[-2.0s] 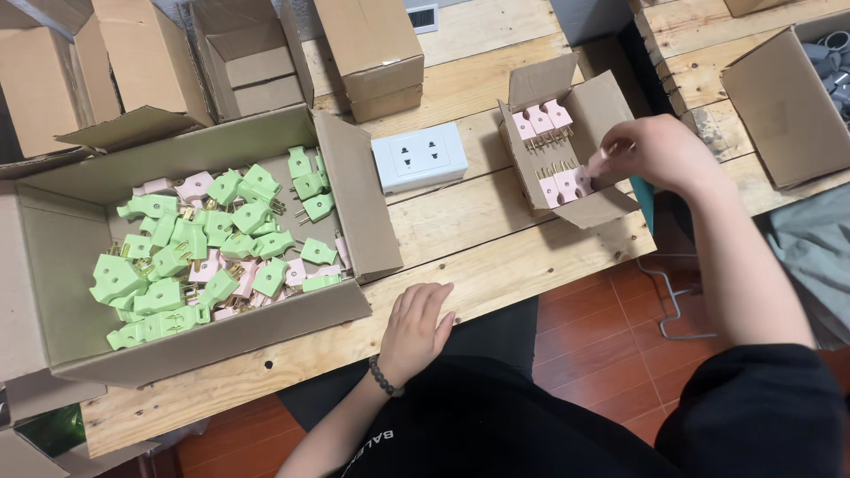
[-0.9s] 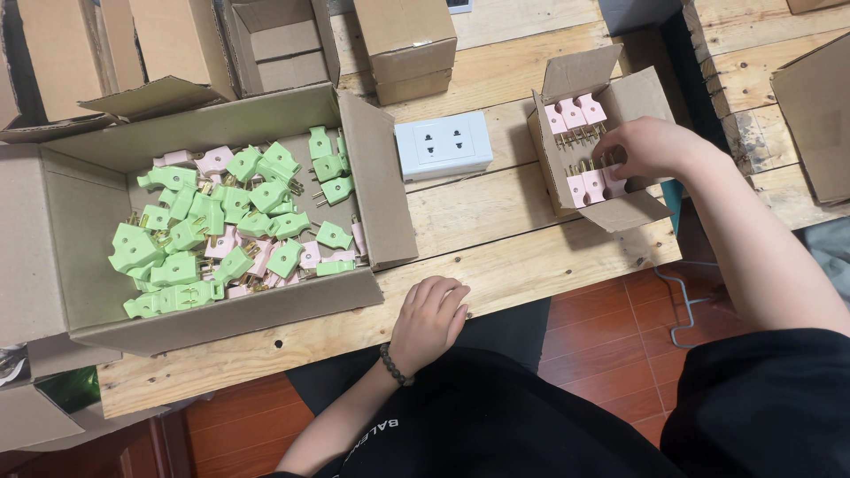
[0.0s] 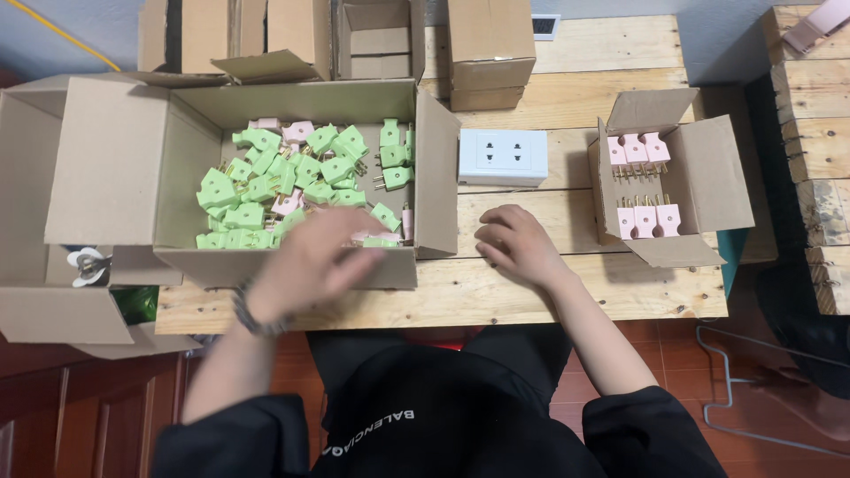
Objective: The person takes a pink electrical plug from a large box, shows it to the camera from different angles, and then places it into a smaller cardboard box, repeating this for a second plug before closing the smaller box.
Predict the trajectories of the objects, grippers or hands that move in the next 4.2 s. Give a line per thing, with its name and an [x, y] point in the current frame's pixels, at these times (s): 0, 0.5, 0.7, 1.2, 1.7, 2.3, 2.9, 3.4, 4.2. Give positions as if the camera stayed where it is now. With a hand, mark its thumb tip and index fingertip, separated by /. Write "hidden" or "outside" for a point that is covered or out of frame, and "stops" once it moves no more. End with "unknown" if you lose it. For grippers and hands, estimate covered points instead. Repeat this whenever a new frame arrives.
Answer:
pink electrical plug: [408, 223] [408, 223] [408, 223] [398, 205] [474, 179] [485, 169] [480, 175] [489, 178] [492, 174]
left hand: [378, 251]/[391, 239] [377, 206]/[386, 199] [404, 231]/[404, 210] [399, 216]/[406, 187] [452, 213]/[468, 147] [451, 186]/[461, 132] [464, 177]/[474, 137] [464, 197]/[462, 147] [464, 197]/[459, 145]
right hand: [477, 245]/[480, 236] [481, 240]/[480, 237] [481, 239]/[480, 236] [481, 241]/[480, 237] [477, 206]/[516, 163] [498, 188]/[518, 146] [487, 207]/[503, 184] [499, 196]/[519, 161] [500, 192]/[521, 156]

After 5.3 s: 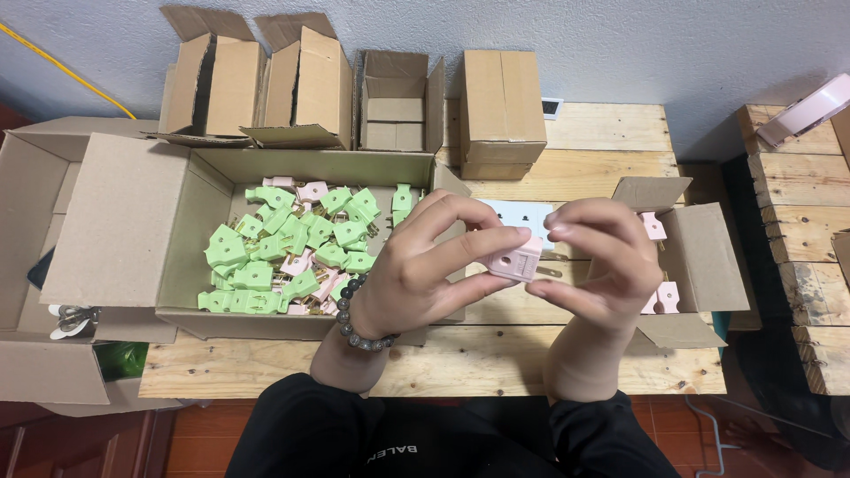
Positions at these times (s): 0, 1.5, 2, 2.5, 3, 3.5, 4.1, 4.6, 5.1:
pink electrical plug: [513, 259] [531, 258] [519, 264] [529, 251] [526, 255] [524, 250] [523, 265] [537, 268] [534, 263]
left hand: [516, 271]/[520, 238] [498, 277]/[505, 232] [527, 285]/[533, 260] [501, 271]/[506, 234] [491, 245]/[511, 237] [519, 274]/[534, 265] [506, 257]/[522, 232] [512, 274]/[536, 238] [511, 278]/[528, 238]
right hand: [525, 284]/[553, 229] [539, 290]/[559, 239] [487, 262]/[502, 230] [536, 277]/[551, 230] [529, 273]/[563, 256] [524, 250]/[542, 236] [508, 297]/[541, 249] [501, 294]/[540, 244] [505, 287]/[550, 237]

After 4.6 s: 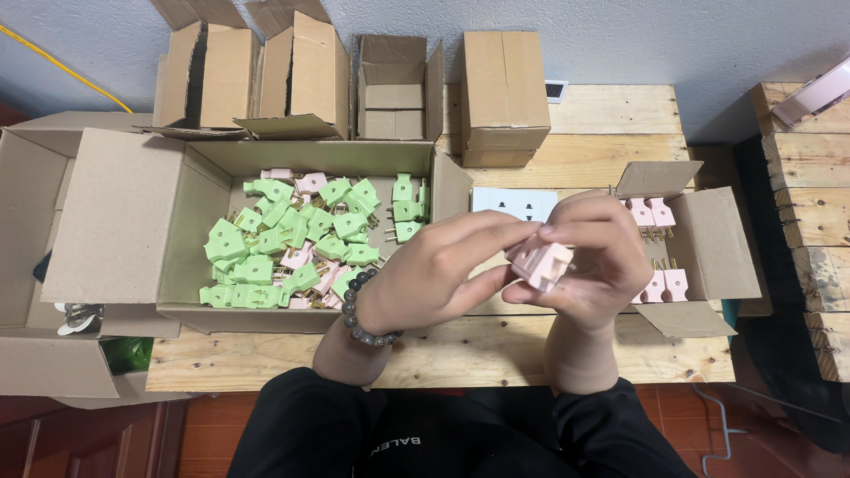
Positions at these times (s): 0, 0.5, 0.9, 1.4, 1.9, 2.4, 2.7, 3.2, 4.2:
pink electrical plug: [539, 260] [537, 255] [535, 219] [535, 205] [536, 194] [536, 186] hidden hidden [576, 299]
left hand: [514, 267]/[538, 229] [512, 270]/[529, 229] [521, 240]/[528, 205] [515, 174]/[510, 181] [505, 188]/[502, 192] [529, 179]/[546, 188] [537, 188]/[537, 195] [528, 206]/[533, 197] [547, 326]/[555, 284]
right hand: [502, 287]/[542, 235] [507, 280]/[553, 227] [545, 255]/[534, 193] [539, 187]/[545, 168] [530, 190]/[538, 173] [550, 190]/[538, 175] [556, 187]/[535, 180] [556, 192]/[540, 180] [588, 309]/[592, 292]

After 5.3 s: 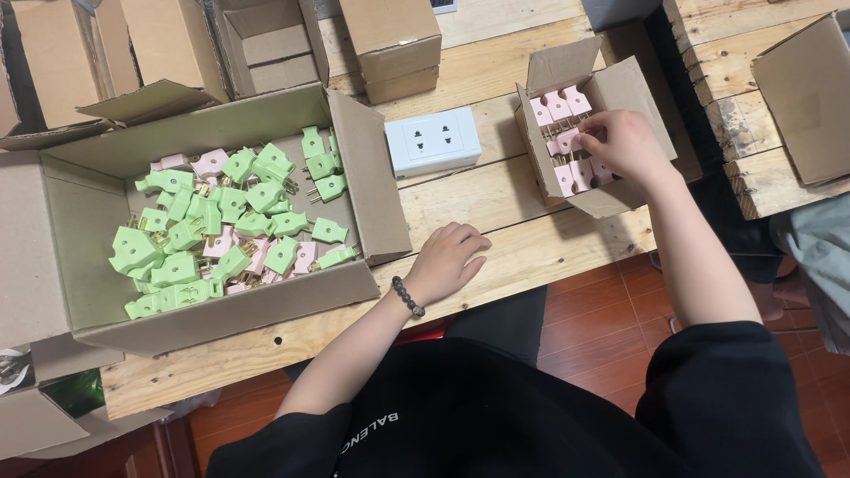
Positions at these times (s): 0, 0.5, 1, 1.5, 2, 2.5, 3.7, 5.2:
small cardboard box of pink plugs: [579, 138] [579, 138] [579, 138] [579, 138] [579, 138] [573, 139] [563, 211] [557, 212]
left hand: [483, 259]/[485, 248] [482, 259]/[485, 247] [482, 259]/[484, 247] [483, 259]/[485, 248] [482, 257]/[484, 245] [471, 244]/[479, 233] [499, 156]/[496, 119] [532, 187]/[543, 145]
right hand: [580, 138]/[580, 132] [570, 143]/[579, 139] [568, 140]/[573, 134] [569, 139]/[574, 134] [587, 118]/[591, 114] [621, 139]/[621, 136] [570, 309]/[583, 307] [547, 288]/[571, 243]

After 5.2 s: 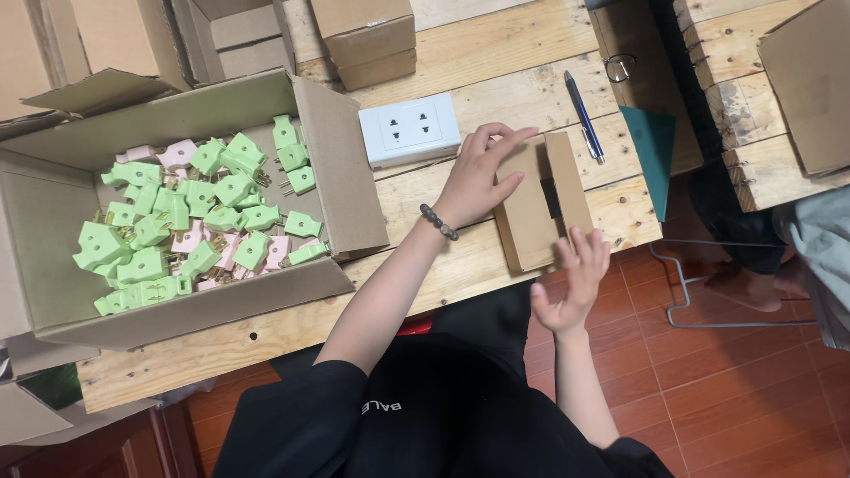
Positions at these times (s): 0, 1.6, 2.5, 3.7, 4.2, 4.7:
small cardboard box of pink plugs: [542, 203] hidden outside outside stops
small empty cardboard box: [236, 37] [236, 37] [236, 37] [236, 37] outside outside
right hand: [532, 282]/[559, 235] [546, 257]/[538, 240] [545, 253]/[531, 244] [568, 411]/[589, 401] unknown

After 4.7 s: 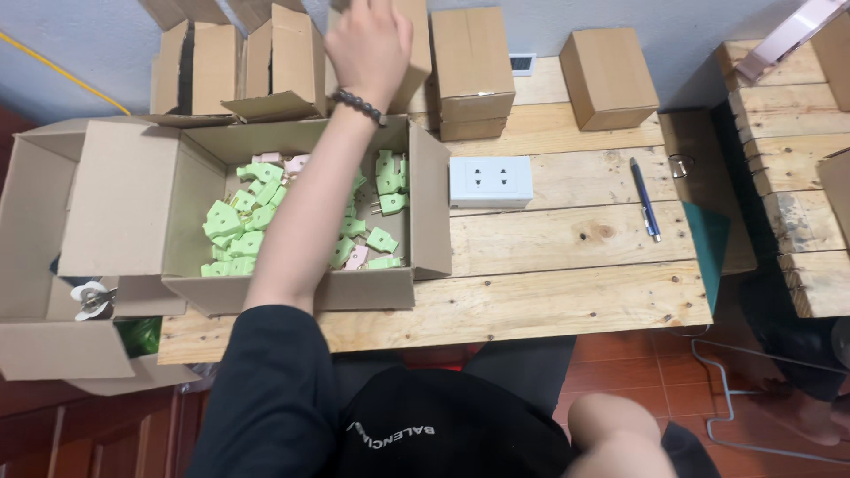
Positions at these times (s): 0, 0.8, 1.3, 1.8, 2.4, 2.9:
small empty cardboard box: [385, 53] [544, 271] [541, 271] [546, 264] [603, 229] [589, 205]
left hand: [391, 11]/[383, 20] [511, 342]/[508, 302] [499, 331]/[517, 250] [495, 312]/[512, 290] [494, 311]/[512, 284] [396, 316]/[411, 299]
right hand: outside [616, 287]/[655, 270] [563, 328]/[594, 232] [580, 336]/[594, 234] [571, 280]/[660, 268] [612, 285]/[673, 268]

